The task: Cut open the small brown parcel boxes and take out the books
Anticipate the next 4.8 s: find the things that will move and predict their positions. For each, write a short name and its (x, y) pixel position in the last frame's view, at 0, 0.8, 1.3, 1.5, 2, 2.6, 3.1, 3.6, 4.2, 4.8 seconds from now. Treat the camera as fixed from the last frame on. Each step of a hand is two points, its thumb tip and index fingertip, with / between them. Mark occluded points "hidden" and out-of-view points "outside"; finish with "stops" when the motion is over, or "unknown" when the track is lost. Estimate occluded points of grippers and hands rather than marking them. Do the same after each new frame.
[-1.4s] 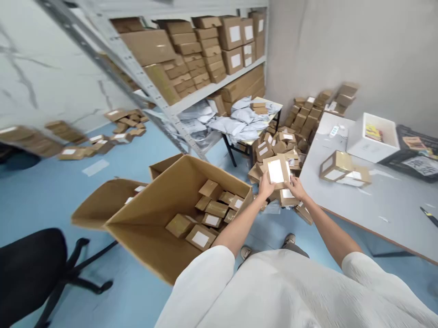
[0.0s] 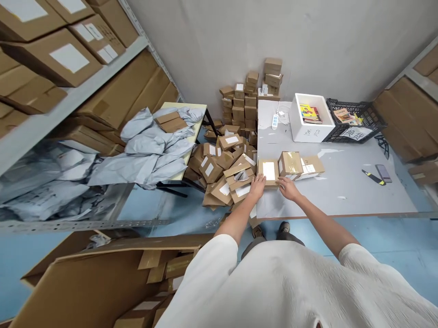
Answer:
flat brown parcel box with white label: (268, 172) (269, 168) (269, 168) (269, 168) (269, 168) (267, 168) (266, 164) stops
thick taped brown parcel box with white label: (290, 165) (294, 160) (300, 162) (298, 161) (295, 161) (285, 166) stops
oblong brown parcel box with several labels: (311, 167) (311, 167) (311, 167) (311, 167) (311, 167) (311, 167) (311, 167) (317, 166) (324, 170) (331, 172)
left hand: (262, 188)/(268, 176) (293, 164)/(290, 156) (299, 165)/(297, 157) (295, 164)/(294, 153) (292, 176)/(294, 168) (274, 182)/(272, 170) (282, 174)/(284, 165) (309, 174)/(310, 167) (320, 178)/(320, 169) (326, 173)/(325, 165)
right hand: (280, 187)/(274, 183) (302, 163)/(302, 152) (308, 163)/(307, 151) (305, 162)/(305, 153) (298, 167)/(298, 159) (291, 177)/(292, 165) (298, 175)/(296, 166) (323, 172)/(321, 167) (337, 177)/(334, 167) (346, 174)/(344, 168)

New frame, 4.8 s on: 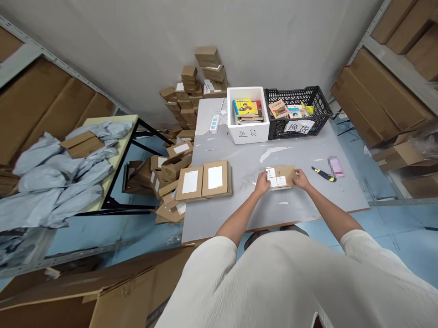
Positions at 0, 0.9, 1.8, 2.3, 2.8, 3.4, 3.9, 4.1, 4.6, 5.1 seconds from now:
oblong brown parcel box with several labels: (281, 177) (280, 163) (280, 172) (278, 166) (279, 174) (280, 172) (281, 171) (281, 171) (282, 162) (270, 163)
left hand: (268, 182)/(269, 171) (270, 169)/(266, 164) (272, 174)/(266, 163) (268, 173)/(265, 171) (268, 173)/(262, 163) (271, 170)/(267, 164) (268, 176)/(266, 174) (269, 176)/(266, 171) (280, 162)/(276, 158) (262, 164)/(261, 157)
right hand: (293, 178)/(294, 170) (289, 167)/(295, 157) (292, 172)/(290, 162) (289, 171)/(290, 167) (288, 171)/(289, 162) (286, 164)/(293, 157) (292, 170)/(294, 167) (292, 171)/(293, 169) (291, 161)/(286, 154) (280, 167)/(275, 161)

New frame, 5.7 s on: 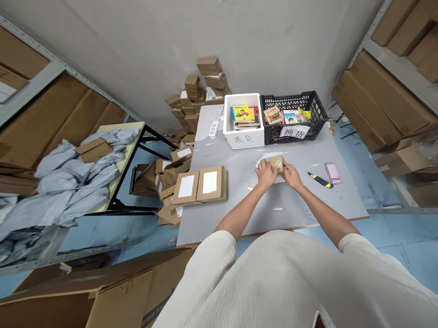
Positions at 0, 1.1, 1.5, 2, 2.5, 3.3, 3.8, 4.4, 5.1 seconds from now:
oblong brown parcel box with several labels: (274, 166) (277, 177) (277, 176) (277, 176) (277, 176) (273, 177) stops
black and yellow utility knife: (320, 180) (320, 180) (317, 178) (316, 176) (313, 172) (277, 174) (274, 173) (276, 174) (282, 173)
right hand: (285, 169)/(281, 163) (296, 180)/(292, 176) (314, 180)/(312, 177) (318, 182)/(315, 178) (313, 177)/(311, 173) (278, 177)/(275, 177) (278, 176)/(276, 176) (279, 177)/(275, 175) (287, 176)/(283, 175)

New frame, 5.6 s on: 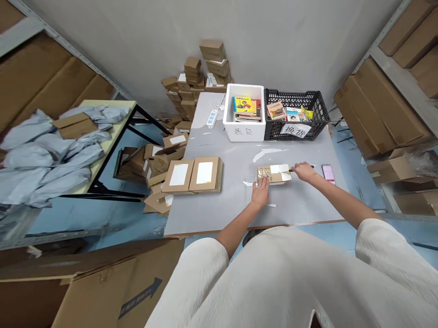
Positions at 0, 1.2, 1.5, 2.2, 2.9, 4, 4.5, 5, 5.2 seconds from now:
black and yellow utility knife: (296, 169) (303, 173) (299, 174) (292, 176) (300, 184) (294, 182) (299, 175) (285, 169) (276, 169)
left hand: (266, 192)/(270, 178) (276, 180)/(279, 174) (272, 183)/(275, 176) (270, 186)/(274, 178) (271, 185)/(275, 176) (273, 177)/(278, 168) (273, 177)/(278, 169) (273, 185)/(273, 174) (268, 187)/(267, 177)
right hand: (299, 172)/(294, 171) (305, 175)/(300, 174) (301, 176)/(296, 175) (292, 179)/(292, 181) (294, 185)/(298, 185) (294, 183)/(289, 179) (300, 178)/(296, 173) (285, 173)/(283, 169) (277, 173)/(275, 170)

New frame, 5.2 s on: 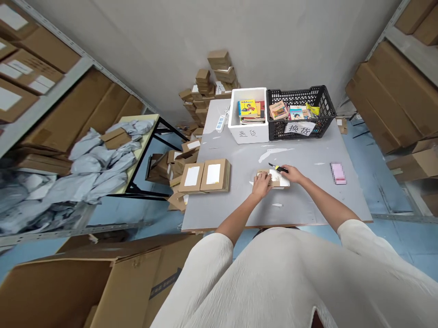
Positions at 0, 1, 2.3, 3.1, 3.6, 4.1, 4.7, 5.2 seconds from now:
black and yellow utility knife: (281, 169) (290, 172) (291, 174) (290, 174) (296, 181) (294, 183) (295, 179) (291, 181)
left hand: (272, 186)/(272, 176) (274, 189)/(278, 171) (275, 187)/(278, 176) (275, 187)/(278, 177) (275, 187)/(278, 177) (275, 187)/(278, 177) (272, 176)/(275, 169) (272, 176)/(274, 171)
right hand: (281, 172)/(279, 169) (286, 171)/(288, 170) (293, 174)/(289, 175) (291, 175)/(288, 176) (290, 183)/(292, 181) (289, 185)/(290, 183) (293, 179)/(292, 181) (292, 184)/(288, 179)

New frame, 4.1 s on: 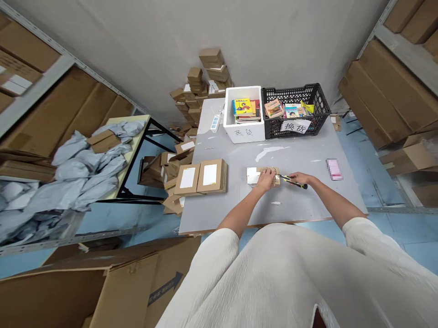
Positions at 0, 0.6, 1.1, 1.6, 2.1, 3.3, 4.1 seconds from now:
black and yellow utility knife: (292, 180) (293, 176) (289, 179) (288, 178) (289, 178) (289, 178) (283, 171)
left hand: (273, 185)/(276, 176) (270, 175)/(273, 167) (270, 175)/(271, 170) (269, 174)/(272, 166) (269, 174)/(272, 166) (269, 176)/(273, 167) (260, 185)/(251, 169)
right hand: (287, 182)/(288, 180) (291, 177)/(290, 179) (290, 182)/(286, 177) (289, 181)/(285, 176) (289, 181)/(286, 176) (290, 179)/(286, 174) (282, 175)/(281, 173)

